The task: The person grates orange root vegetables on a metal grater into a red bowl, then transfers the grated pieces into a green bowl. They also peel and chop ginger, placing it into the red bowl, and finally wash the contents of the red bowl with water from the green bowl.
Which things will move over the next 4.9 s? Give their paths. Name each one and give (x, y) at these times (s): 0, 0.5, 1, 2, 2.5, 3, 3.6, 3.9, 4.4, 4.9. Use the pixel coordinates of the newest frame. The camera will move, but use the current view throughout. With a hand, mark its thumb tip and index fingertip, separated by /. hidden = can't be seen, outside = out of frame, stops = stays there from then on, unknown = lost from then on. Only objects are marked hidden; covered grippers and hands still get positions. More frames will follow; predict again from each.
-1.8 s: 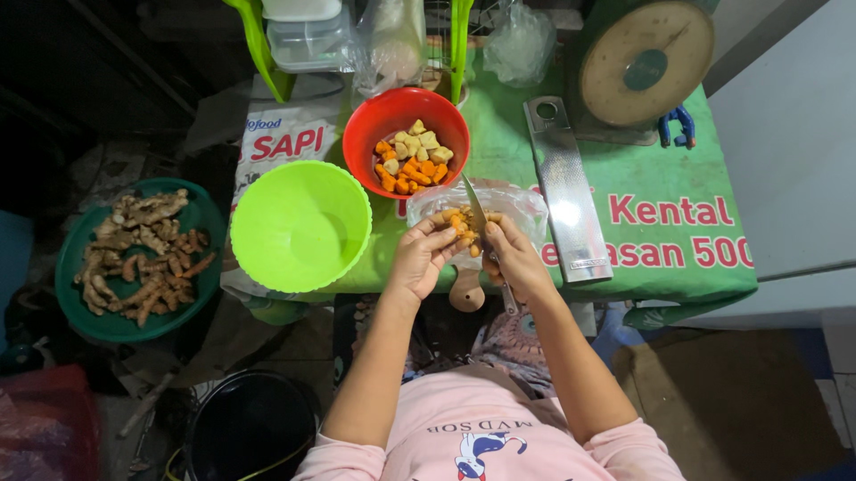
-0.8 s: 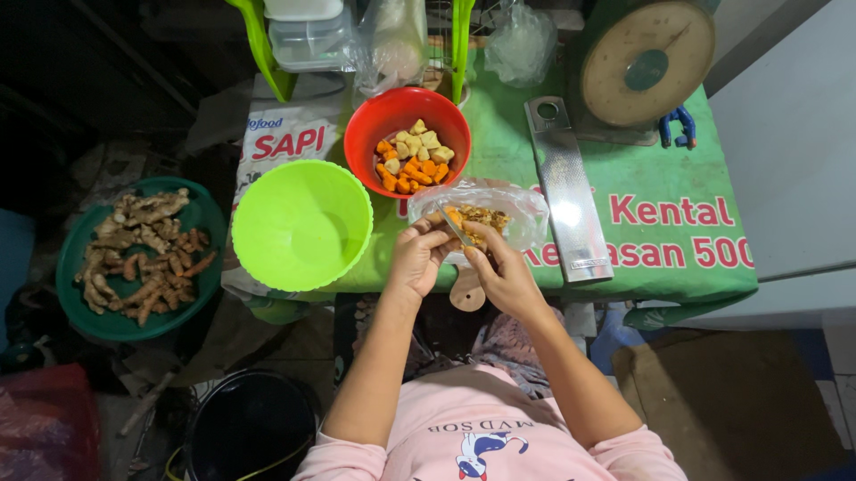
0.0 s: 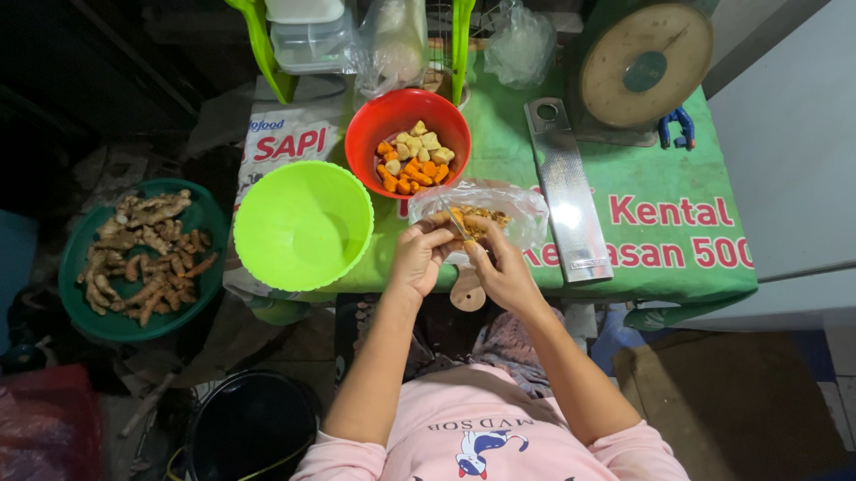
small kitchen knife: (467, 237) (468, 235) (483, 247) (466, 237) (476, 237) (469, 234) (468, 237) (479, 231) (483, 226) (469, 233)
right hand: (468, 243)/(467, 220) (469, 242)/(466, 226) (483, 237)/(471, 219) (469, 250)/(469, 228) (478, 241)/(471, 222) (474, 244)/(471, 218) (472, 246)/(471, 224) (487, 231)/(476, 221) (489, 227)/(478, 225) (472, 243)/(469, 220)

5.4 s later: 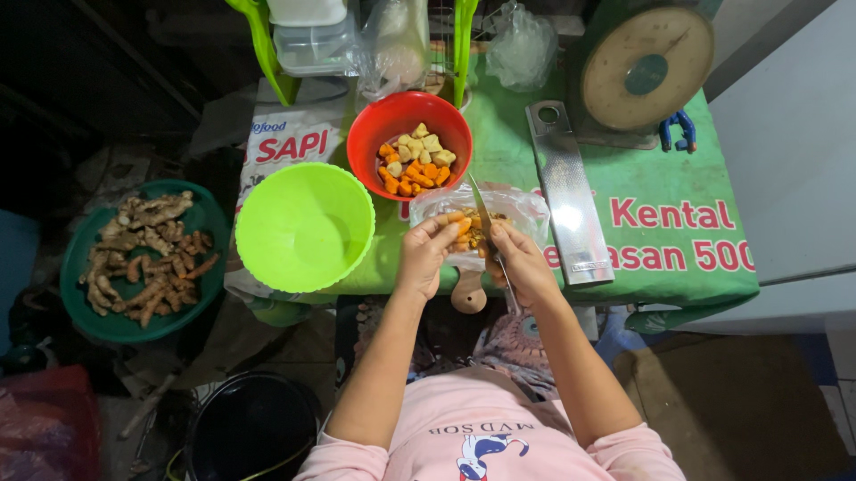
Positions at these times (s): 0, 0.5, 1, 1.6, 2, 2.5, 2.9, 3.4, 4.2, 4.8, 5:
small kitchen knife: (486, 223) (472, 239) (472, 240) (470, 238) (481, 227) (500, 206) (484, 210) (493, 205) (432, 155) (508, 133) (509, 159)
piece of turmeric root: (459, 222) (457, 216) (459, 218) (460, 219) (464, 229) (453, 226) (451, 231) (405, 180) hidden hidden hidden
left hand: (457, 228)/(459, 218) (452, 234)/(458, 210) (453, 237)/(458, 212) (458, 231)/(461, 220) (462, 235)/(463, 217) (458, 234)/(455, 218) (457, 233)/(455, 221) (411, 184)/(406, 172) (398, 170)/(400, 159) (456, 223)/(441, 203) (443, 223)/(443, 209)
right hand: (495, 226)/(481, 234) (474, 247)/(472, 220) (473, 251)/(470, 218) (472, 249)/(472, 224) (490, 228)/(479, 219) (494, 224)/(493, 220) (481, 235)/(482, 221) (489, 235)/(488, 216) (441, 169)/(439, 156) (510, 157)/(516, 141) (507, 186)/(518, 167)

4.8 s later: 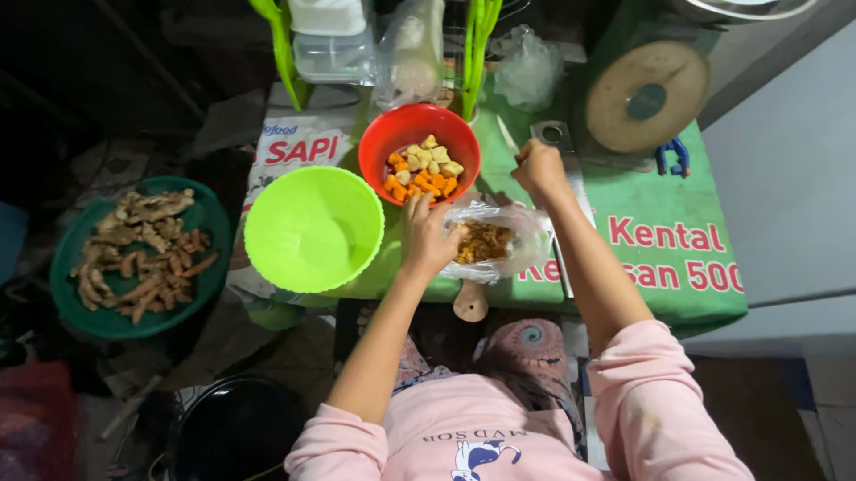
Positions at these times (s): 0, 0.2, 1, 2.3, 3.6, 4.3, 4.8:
small kitchen knife: (515, 148) (514, 173) (518, 194) stops
clear plastic bag with peels: (487, 242) (487, 245) (478, 241) (477, 241) (634, 230) (650, 229) (650, 229)
left hand: (462, 230)/(449, 210) (450, 229)/(450, 216) (441, 228)/(440, 218) (456, 241)/(456, 225) (604, 228)/(615, 200) (524, 227)/(516, 206) (431, 268)/(391, 229)
right hand: (515, 171)/(522, 156) (510, 198)/(522, 182) (504, 238)/(504, 201) (501, 239)/(499, 214) (684, 227)/(687, 208) (576, 203)/(580, 193) (458, 188)/(475, 183)

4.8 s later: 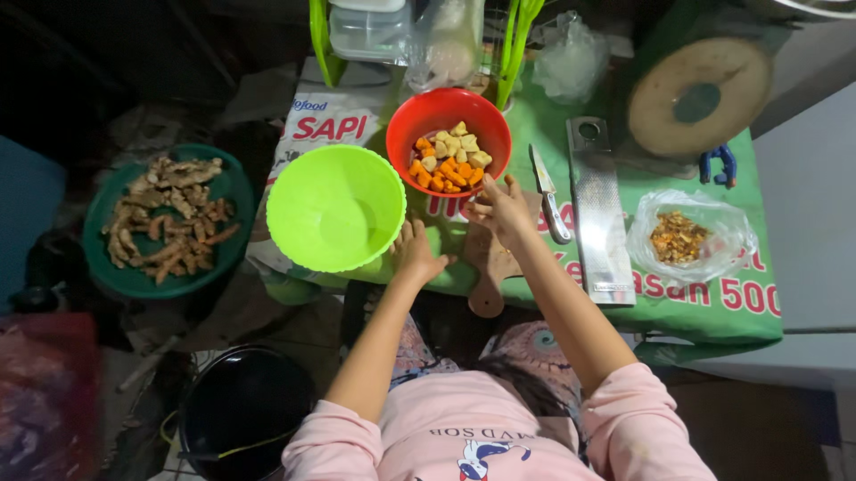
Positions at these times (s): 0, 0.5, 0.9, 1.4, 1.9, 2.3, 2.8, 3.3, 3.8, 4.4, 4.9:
red bowl of turmeric and ginger pieces: (448, 142) (449, 144) (473, 154) (502, 202) (503, 207) (507, 194) stops
lime green plastic bowl: (336, 208) (336, 208) (336, 208) (336, 208) (337, 201) (343, 198) (324, 199) (294, 236) (192, 322) (200, 406) (202, 441)
left hand: (452, 259)/(415, 216) (453, 262)/(415, 214) (454, 262)/(426, 248) (422, 264)/(399, 255) (359, 248)/(326, 244) (361, 249)/(346, 234) (332, 256)/(333, 241) (301, 306)/(273, 279) (196, 373)/(192, 360) (214, 433)/(205, 435) (202, 458)/(184, 478)
right hand: (488, 179)/(505, 176) (474, 186)/(473, 173) (502, 199)/(497, 182) (531, 243)/(525, 228) (532, 246)/(524, 233) (527, 251)/(512, 254) (463, 306)/(456, 303) (362, 245)/(359, 229) (289, 285)/(291, 269) (291, 295)/(288, 290) (290, 307)/(286, 303)

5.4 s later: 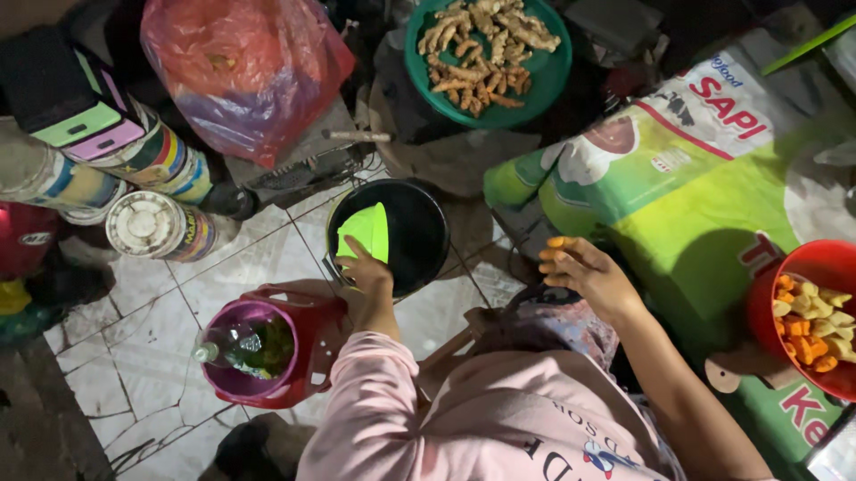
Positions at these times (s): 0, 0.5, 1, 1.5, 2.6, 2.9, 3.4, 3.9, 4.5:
red bowl of turmeric and ginger pieces: (816, 319) (816, 319) (816, 319) (816, 319) (816, 319) (816, 319) (827, 347) (800, 334) (841, 355)
lime green plastic bowl: (365, 237) (381, 244) (393, 246) (403, 234) (601, 205) (806, 240) outside outside outside
left hand: (366, 261)/(342, 235) (384, 259)/(352, 242) (392, 253)/(357, 249) (391, 256)/(377, 247) (562, 268)/(557, 213) (742, 317)/(741, 263) (800, 400)/(805, 374) (758, 380)/(753, 378) (770, 409)/(780, 394)
right hand: (562, 256)/(551, 247) (561, 263)/(549, 252) (571, 281)/(559, 270) (569, 272)/(555, 262) (639, 275)/(621, 263) (825, 343)/(801, 315) outside outside outside

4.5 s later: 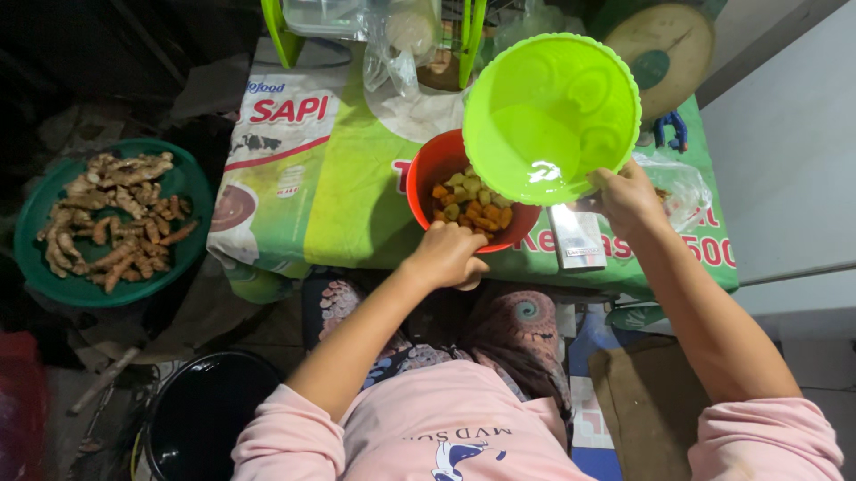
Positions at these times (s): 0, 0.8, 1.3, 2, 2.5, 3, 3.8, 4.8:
lime green plastic bowl: (551, 119) (546, 121) (545, 120) (544, 118) (524, 127) (559, 99) (412, 98) (401, 120)
left hand: (483, 262)/(481, 246) (470, 220)/(463, 207) (479, 237)/(471, 215) (503, 233)/(500, 184) (494, 195)/(493, 187) (492, 184)/(488, 162) (388, 171)/(351, 134) (381, 187)/(347, 158)
right hand: (592, 172)/(585, 152) (587, 168)/(588, 136) (590, 169)/(598, 134) (598, 167)/(615, 115) (586, 171)/(609, 113) (591, 159)/(596, 131) (474, 236)/(439, 187) (463, 230)/(445, 196)

